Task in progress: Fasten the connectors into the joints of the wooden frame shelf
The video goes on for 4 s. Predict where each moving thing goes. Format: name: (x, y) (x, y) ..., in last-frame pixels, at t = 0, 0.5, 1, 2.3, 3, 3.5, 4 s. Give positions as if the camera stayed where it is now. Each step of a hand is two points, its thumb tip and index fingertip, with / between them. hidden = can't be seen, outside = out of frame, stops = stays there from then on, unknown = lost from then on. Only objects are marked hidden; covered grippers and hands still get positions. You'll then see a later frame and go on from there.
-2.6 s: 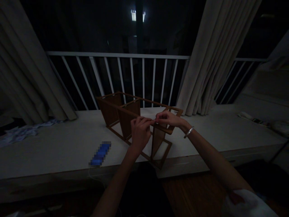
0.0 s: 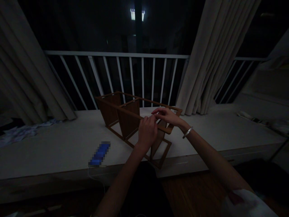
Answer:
small metal hex key: (154, 116) (155, 118) (156, 119) (156, 123) (155, 124) (153, 123) (151, 122)
left hand: (155, 123)/(157, 120) (154, 122)/(155, 120) (155, 122)/(154, 124) (155, 122)/(155, 123) (155, 124)/(155, 124) (155, 124)/(153, 122) (151, 121)/(152, 126)
right hand: (156, 117)/(152, 114) (156, 115)/(156, 115) (156, 116)/(162, 116) (158, 122)/(154, 121) (157, 123)/(154, 122) stops

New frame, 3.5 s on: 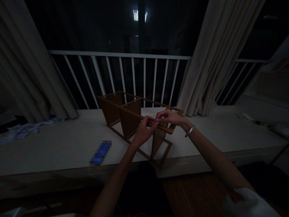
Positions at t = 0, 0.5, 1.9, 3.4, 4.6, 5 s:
small metal hex key: (155, 122) (153, 121) (153, 116) (157, 116) (158, 118) (158, 118)
left hand: (157, 123)/(155, 122) (153, 120)/(154, 125) (155, 118)/(151, 115) (158, 118)/(158, 118) (159, 119)/(158, 122) (159, 119)/(158, 122)
right hand: (159, 122)/(156, 122) (159, 123)/(156, 123) (159, 123)/(157, 123) (158, 115)/(158, 115) (159, 117)/(159, 116) (160, 118)/(158, 117)

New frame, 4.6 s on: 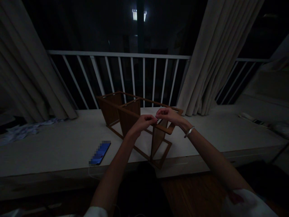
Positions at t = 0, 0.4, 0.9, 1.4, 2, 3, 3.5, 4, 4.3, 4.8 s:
small metal hex key: (157, 118) (157, 119) (157, 121) (157, 122) (157, 123) (157, 123) (158, 124) (158, 124) (155, 123) (154, 122)
right hand: (158, 117)/(158, 117) (159, 119)/(157, 118) (159, 120)/(156, 119) (160, 122)/(157, 120) (160, 121)/(156, 122) (160, 123)/(157, 123) (160, 123)/(157, 123) stops

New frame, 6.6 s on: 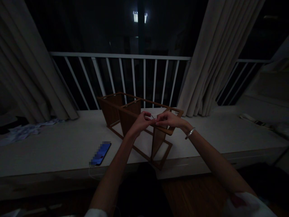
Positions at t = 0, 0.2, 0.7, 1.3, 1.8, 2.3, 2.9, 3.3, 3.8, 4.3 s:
small metal hex key: (153, 118) (153, 117) (154, 117) (156, 118) (156, 117) (156, 117) (157, 120) (157, 122) (156, 124) (156, 126)
left hand: (157, 121)/(152, 116) (157, 121)/(152, 116) (157, 120)/(155, 116) (157, 121)/(157, 120) (157, 123)/(158, 122) (157, 122)/(158, 122) (157, 123)/(155, 121) stops
right hand: (158, 125)/(158, 125) (158, 125)/(158, 125) (159, 122)/(157, 123) (161, 113)/(158, 111) (159, 116)/(154, 115) (158, 117)/(156, 115) (158, 120)/(157, 119) (159, 122)/(156, 121) (159, 124)/(157, 125) (158, 125)/(155, 124)

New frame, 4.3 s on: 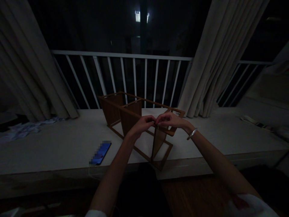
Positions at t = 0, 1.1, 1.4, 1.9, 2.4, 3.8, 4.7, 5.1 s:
small metal hex key: (158, 126) (155, 125) (155, 125) (154, 125) (154, 122) (157, 118) (159, 119) (159, 119)
left hand: (155, 124)/(158, 123) (156, 127)/(158, 125) (155, 127)/(158, 125) (154, 125)/(158, 124) (156, 121)/(158, 122) (159, 119)/(154, 122) stops
right hand: (161, 125)/(157, 124) (160, 125)/(156, 124) (159, 124)/(156, 124) (159, 124)/(156, 124) (159, 125)/(156, 124) (160, 119)/(160, 121) (160, 118)/(160, 117) (159, 118)/(162, 119)

